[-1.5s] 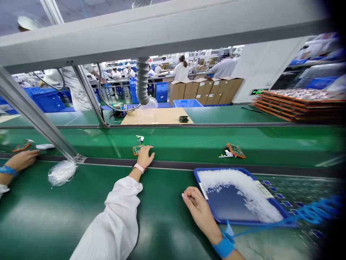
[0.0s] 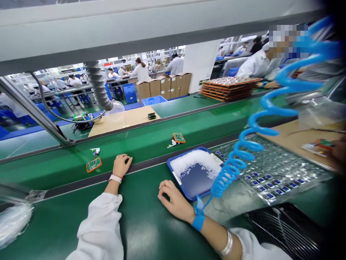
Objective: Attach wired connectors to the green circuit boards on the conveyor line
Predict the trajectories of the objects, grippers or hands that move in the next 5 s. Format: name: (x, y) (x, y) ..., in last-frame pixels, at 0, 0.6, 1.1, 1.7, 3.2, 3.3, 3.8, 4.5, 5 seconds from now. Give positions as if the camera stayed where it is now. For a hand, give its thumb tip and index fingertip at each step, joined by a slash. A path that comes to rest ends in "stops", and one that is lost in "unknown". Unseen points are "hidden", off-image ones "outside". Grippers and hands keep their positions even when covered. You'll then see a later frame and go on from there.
green circuit board in orange case: (179, 138) (179, 138) (179, 138) (179, 138) (148, 158) (149, 168) (148, 200) (147, 203) (147, 203)
left hand: (131, 158)/(131, 159) (128, 158)/(125, 161) (130, 159)/(127, 159) (131, 157)/(129, 155) (145, 153)/(145, 153) (148, 162)/(148, 161) (158, 214)/(155, 191) (155, 195)/(157, 198) (155, 196)/(156, 199)
right hand: (161, 196)/(161, 198) (161, 196)/(160, 199) (161, 195)/(161, 199) (160, 196)/(160, 199) (191, 167)/(192, 171) (191, 168)/(192, 171) (177, 175)/(178, 179) (158, 194)/(159, 198) (159, 195)/(159, 200)

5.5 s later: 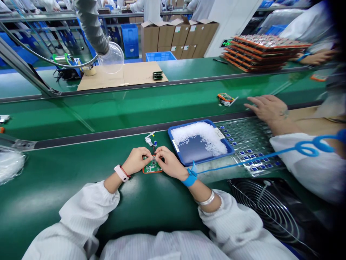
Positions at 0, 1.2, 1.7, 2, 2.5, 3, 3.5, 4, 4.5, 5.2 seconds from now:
green circuit board in orange case: (152, 166) (153, 164) (152, 166) (152, 166) (161, 165) (151, 108) (151, 112) stops
green circuit board in orange case: (225, 98) (225, 98) (225, 98) (225, 98) (225, 98) (225, 98) (225, 98) hidden hidden (191, 123)
left hand: (152, 158)/(153, 161) (154, 157)/(154, 157) (154, 158)/(155, 160) (153, 158)/(154, 161) (154, 168)/(153, 149) (140, 115)/(132, 102) (180, 112)/(173, 104) (183, 106)/(181, 102) (173, 99)/(170, 102) (156, 126)/(161, 122)
right hand: (157, 158)/(157, 162) (182, 143)/(182, 146) (157, 157)/(157, 161) (158, 158)/(158, 161) (176, 144)/(175, 147) (191, 137)/(190, 140) (188, 139)/(187, 140) stops

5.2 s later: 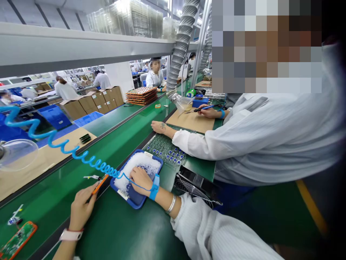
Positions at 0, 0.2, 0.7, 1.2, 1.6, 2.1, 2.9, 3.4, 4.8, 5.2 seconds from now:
green circuit board in orange case: (100, 184) (98, 198) (103, 216) (99, 218) (102, 229) (94, 231) (74, 251) (78, 249) (85, 239) (77, 249)
left hand: (96, 192)/(99, 184) (92, 209)/(98, 199) (105, 236)/(107, 219) (106, 227)/(100, 211) (106, 240)/(104, 219) (107, 244)/(104, 221) (105, 221)/(108, 218) (104, 220)/(107, 223) (116, 239)/(106, 217) (106, 229)/(106, 221)
right hand: (131, 179)/(131, 179) (131, 179)/(131, 179) (132, 178)/(132, 180) (133, 178)/(133, 179) (133, 178)/(133, 180) (136, 178)/(136, 183) (107, 214)/(108, 219) (109, 215)/(111, 220) (137, 182)/(138, 185) (115, 203)/(116, 207)

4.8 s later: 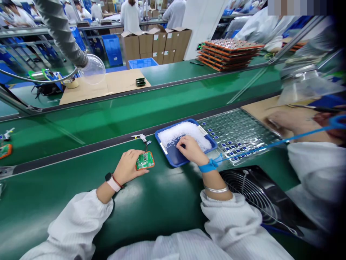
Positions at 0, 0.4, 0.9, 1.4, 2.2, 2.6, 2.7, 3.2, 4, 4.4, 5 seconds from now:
green circuit board in orange case: (145, 160) (144, 164) (141, 165) (134, 168) (98, 135) (70, 140) (70, 140) (70, 140) hidden hidden hidden
left hand: (149, 171)/(145, 153) (146, 161)/(146, 156) (144, 158)/(145, 160) (149, 171)/(147, 155) (121, 130)/(115, 119) (131, 134)/(131, 130) (145, 143)/(145, 138) (154, 156)/(154, 147) (152, 158)/(151, 151) (151, 158)/(150, 151) (150, 157)/(148, 151)
right hand: (179, 145)/(178, 148) (159, 150)/(159, 153) (148, 157)/(148, 160) (148, 155)/(148, 158) (153, 148)/(153, 148) unknown

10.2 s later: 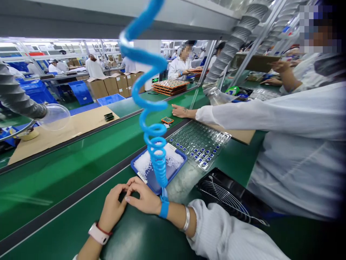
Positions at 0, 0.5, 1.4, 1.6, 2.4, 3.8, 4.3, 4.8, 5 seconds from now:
green circuit board in orange case: (168, 121) (168, 121) (168, 121) (168, 121) (168, 121) (168, 121) (134, 140) (113, 146) (102, 152)
left hand: (128, 195)/(130, 191) (128, 193)/(130, 189) (128, 193)/(126, 190) (128, 193)/(126, 187) (128, 193)/(129, 190) (126, 149)/(124, 146) (134, 144)/(129, 140) (103, 142)/(103, 143) (100, 151)/(102, 146)
right hand: (127, 199)/(128, 198) (126, 199)/(128, 197) (124, 201)/(127, 199) (124, 200)/(127, 198) (126, 200)/(128, 198) (123, 204)/(127, 203) (122, 210)/(127, 206) (125, 208)/(128, 208) (143, 174)/(142, 176)

